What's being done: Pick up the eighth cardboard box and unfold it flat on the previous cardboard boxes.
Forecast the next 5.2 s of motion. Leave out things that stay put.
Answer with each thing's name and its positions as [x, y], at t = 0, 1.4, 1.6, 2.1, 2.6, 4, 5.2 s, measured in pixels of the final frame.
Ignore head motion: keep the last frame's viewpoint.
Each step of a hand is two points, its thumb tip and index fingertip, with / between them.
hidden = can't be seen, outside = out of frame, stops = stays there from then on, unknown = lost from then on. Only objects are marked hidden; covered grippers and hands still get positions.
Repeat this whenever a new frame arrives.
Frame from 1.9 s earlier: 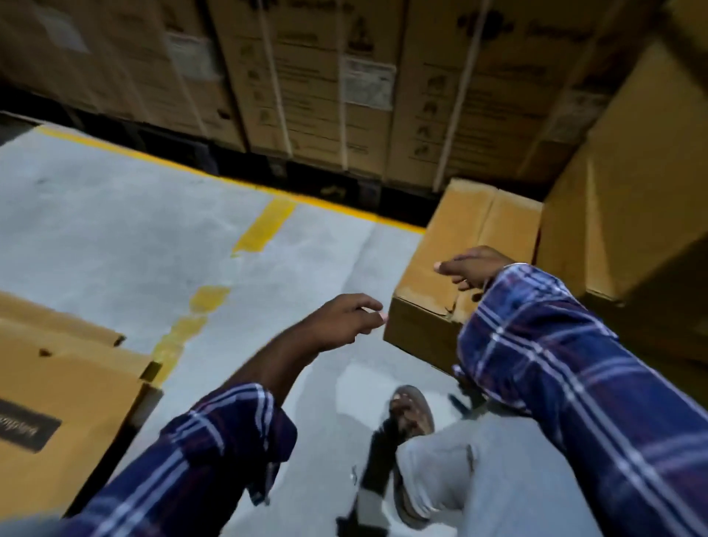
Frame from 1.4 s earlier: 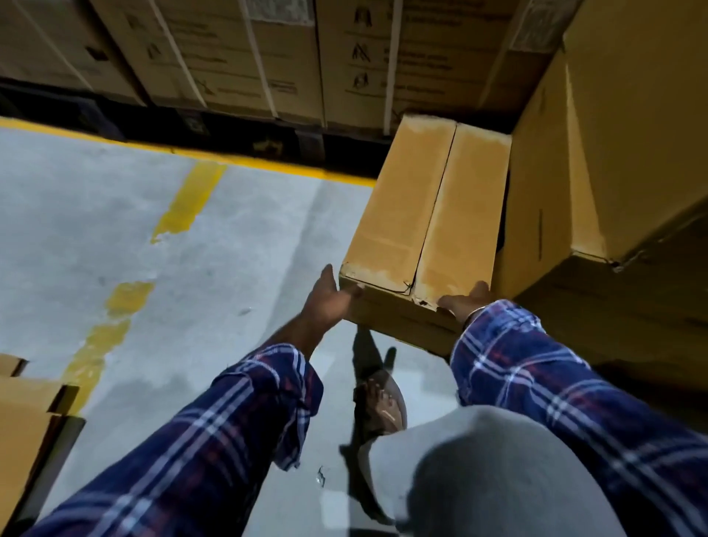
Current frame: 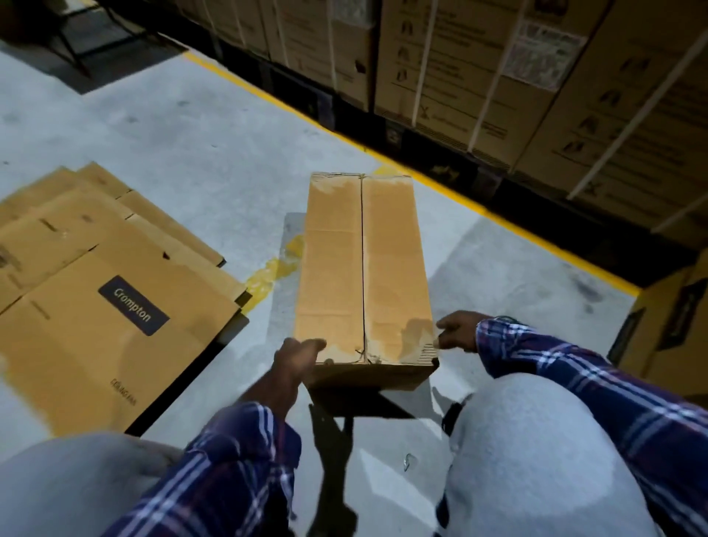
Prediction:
brown Crompton cardboard box: [365, 277] [365, 274] [365, 274] [365, 273] [383, 272] [360, 273] [358, 266]
left hand: [324, 343]/[303, 350] [363, 322]/[352, 297] [368, 326]/[358, 299] [361, 323]/[351, 298] [375, 329]/[367, 305] [338, 376]/[324, 357] [291, 299]/[275, 281]
right hand: [434, 346]/[440, 328] [381, 346]/[379, 336] [375, 368]/[377, 338] [379, 349]/[376, 328] [477, 335]/[475, 287] [423, 323]/[423, 336] [306, 347]/[300, 330]

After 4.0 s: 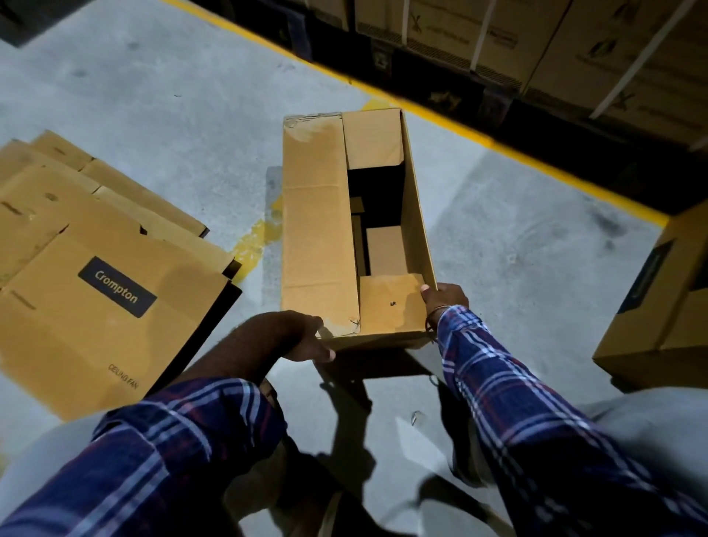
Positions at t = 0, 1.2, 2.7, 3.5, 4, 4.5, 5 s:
brown Crompton cardboard box: [354, 230] [338, 227] [342, 250] [346, 231] [359, 269] [365, 305] [365, 305]
left hand: [333, 353]/[318, 331] [271, 273]/[252, 254] [301, 241]/[307, 244] [335, 286]/[326, 254] [321, 307]/[314, 271] [333, 293]/[324, 255] [328, 271]/[319, 247]
right hand: [424, 283]/[426, 297] [295, 325]/[287, 305] [355, 354]/[363, 319] [364, 349]/[356, 330] [376, 376]/[369, 363] [333, 386]/[349, 376] [344, 248]/[346, 242]

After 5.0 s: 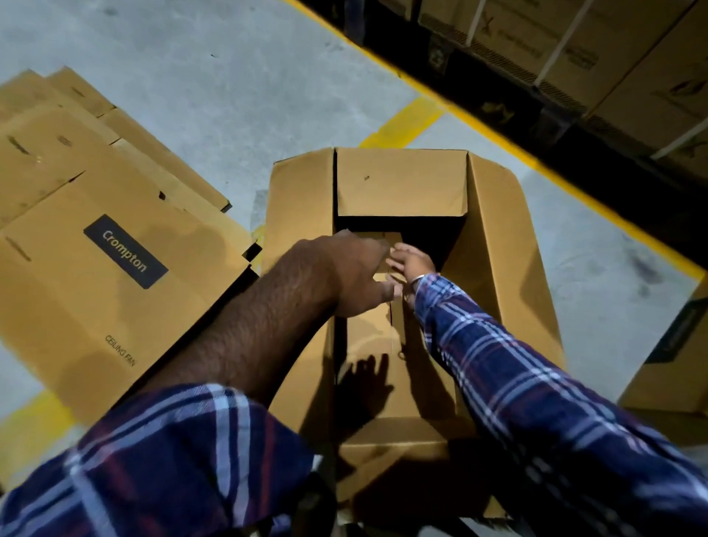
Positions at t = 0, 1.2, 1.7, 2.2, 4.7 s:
brown Crompton cardboard box: [407, 321] [413, 284] [398, 291] [405, 293] [430, 201]
left hand: [402, 284]/[385, 253] [402, 270]/[388, 238] [383, 278]/[373, 258] [375, 284]/[363, 253] [281, 270]/[292, 273]
right hand: [388, 253]/[390, 246] [403, 154]/[411, 107] [404, 153]/[404, 154] [385, 172]/[401, 147] [384, 252]/[392, 277]

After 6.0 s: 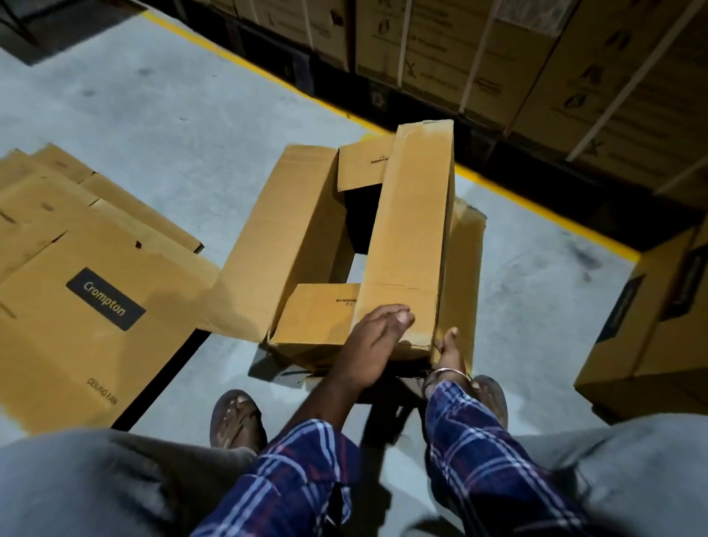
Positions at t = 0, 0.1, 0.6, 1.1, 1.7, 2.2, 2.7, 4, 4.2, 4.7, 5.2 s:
brown Crompton cardboard box: [365, 255] [365, 254] [368, 260] [379, 262] [346, 281] [355, 267] [337, 274] [335, 282] [340, 294] [347, 277] [346, 281]
left hand: [404, 312]/[414, 313] [397, 307]/[410, 312] [309, 291]/[271, 261] [302, 299]/[303, 317] [308, 338]/[293, 352] [326, 315]/[317, 282] [344, 302]/[339, 269] [304, 281]/[305, 257] [312, 292]/[305, 260] [319, 287]/[312, 253] [319, 291]/[313, 257]
right hand: [458, 318]/[431, 342] [454, 308]/[432, 336] [364, 318]/[428, 294] [351, 324]/[416, 291] [360, 336]/[397, 292] [489, 295]/[481, 272] [422, 291]/[427, 299] [355, 316]/[375, 328] [368, 427]/[371, 386] [368, 368]/[360, 360] [367, 380]/[360, 375]

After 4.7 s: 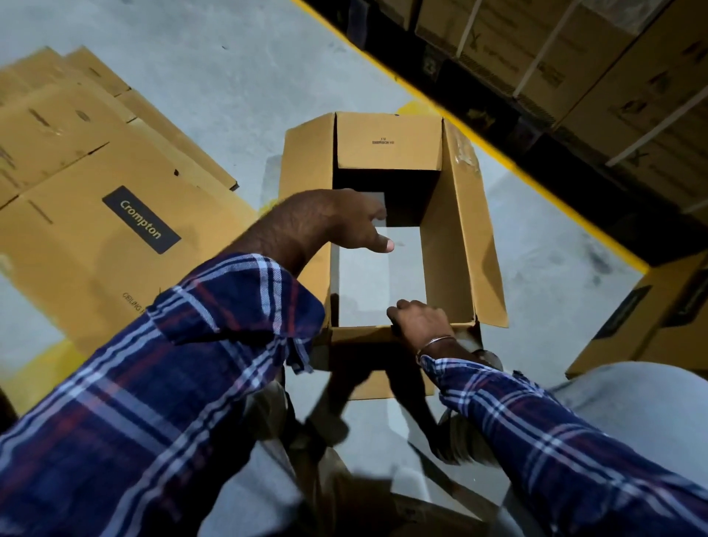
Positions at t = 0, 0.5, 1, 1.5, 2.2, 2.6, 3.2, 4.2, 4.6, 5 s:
brown Crompton cardboard box: [393, 238] [393, 241] [395, 275] [395, 275] [395, 243] [391, 256] [390, 259] [399, 259] [446, 228] [482, 218]
left hand: [394, 238]/[383, 207] [394, 241]/[384, 210] [400, 240]/[390, 209] [392, 226]/[384, 202] [393, 209]/[383, 189] [378, 221]/[364, 213] [374, 227]/[354, 213] [359, 217]/[342, 201] [392, 239]/[366, 279] [380, 210]/[388, 283]
right hand: [402, 323]/[394, 315] [400, 333]/[393, 328] [397, 370]/[395, 353] [392, 212]/[395, 207] [400, 143]/[411, 119] [411, 141]/[406, 140] [399, 166]/[404, 144] [355, 334]/[357, 325] [456, 240]/[458, 231] [476, 227]/[471, 219]

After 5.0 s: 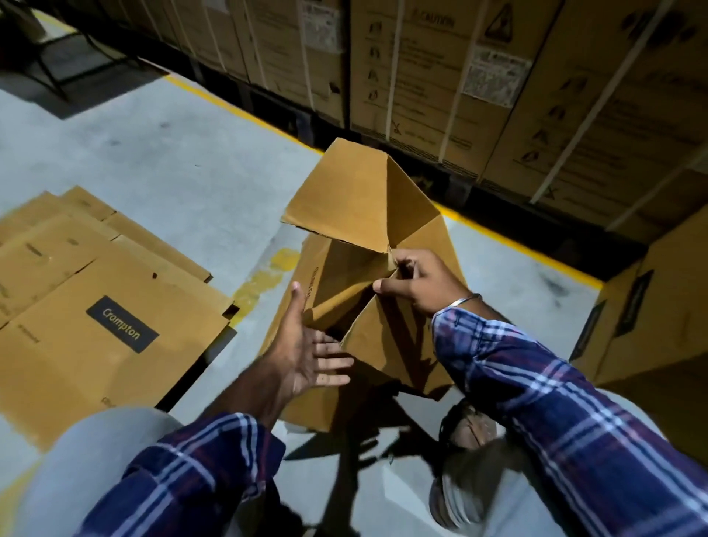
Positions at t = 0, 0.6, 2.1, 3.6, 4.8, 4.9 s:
brown Crompton cardboard box: [365, 277] [372, 238] [369, 248] [87, 379] [77, 351] [77, 351]
left hand: [299, 282]/[331, 342] [299, 264]/[308, 259] [294, 267]/[296, 265] [90, 465]/[96, 468] [126, 396]/[130, 393] [123, 381]/[126, 376]
right hand: [377, 282]/[375, 277] [411, 273]/[391, 264] [430, 290]/[448, 284] [189, 369]/[192, 366] [189, 335]/[187, 336] [192, 328]/[190, 328]

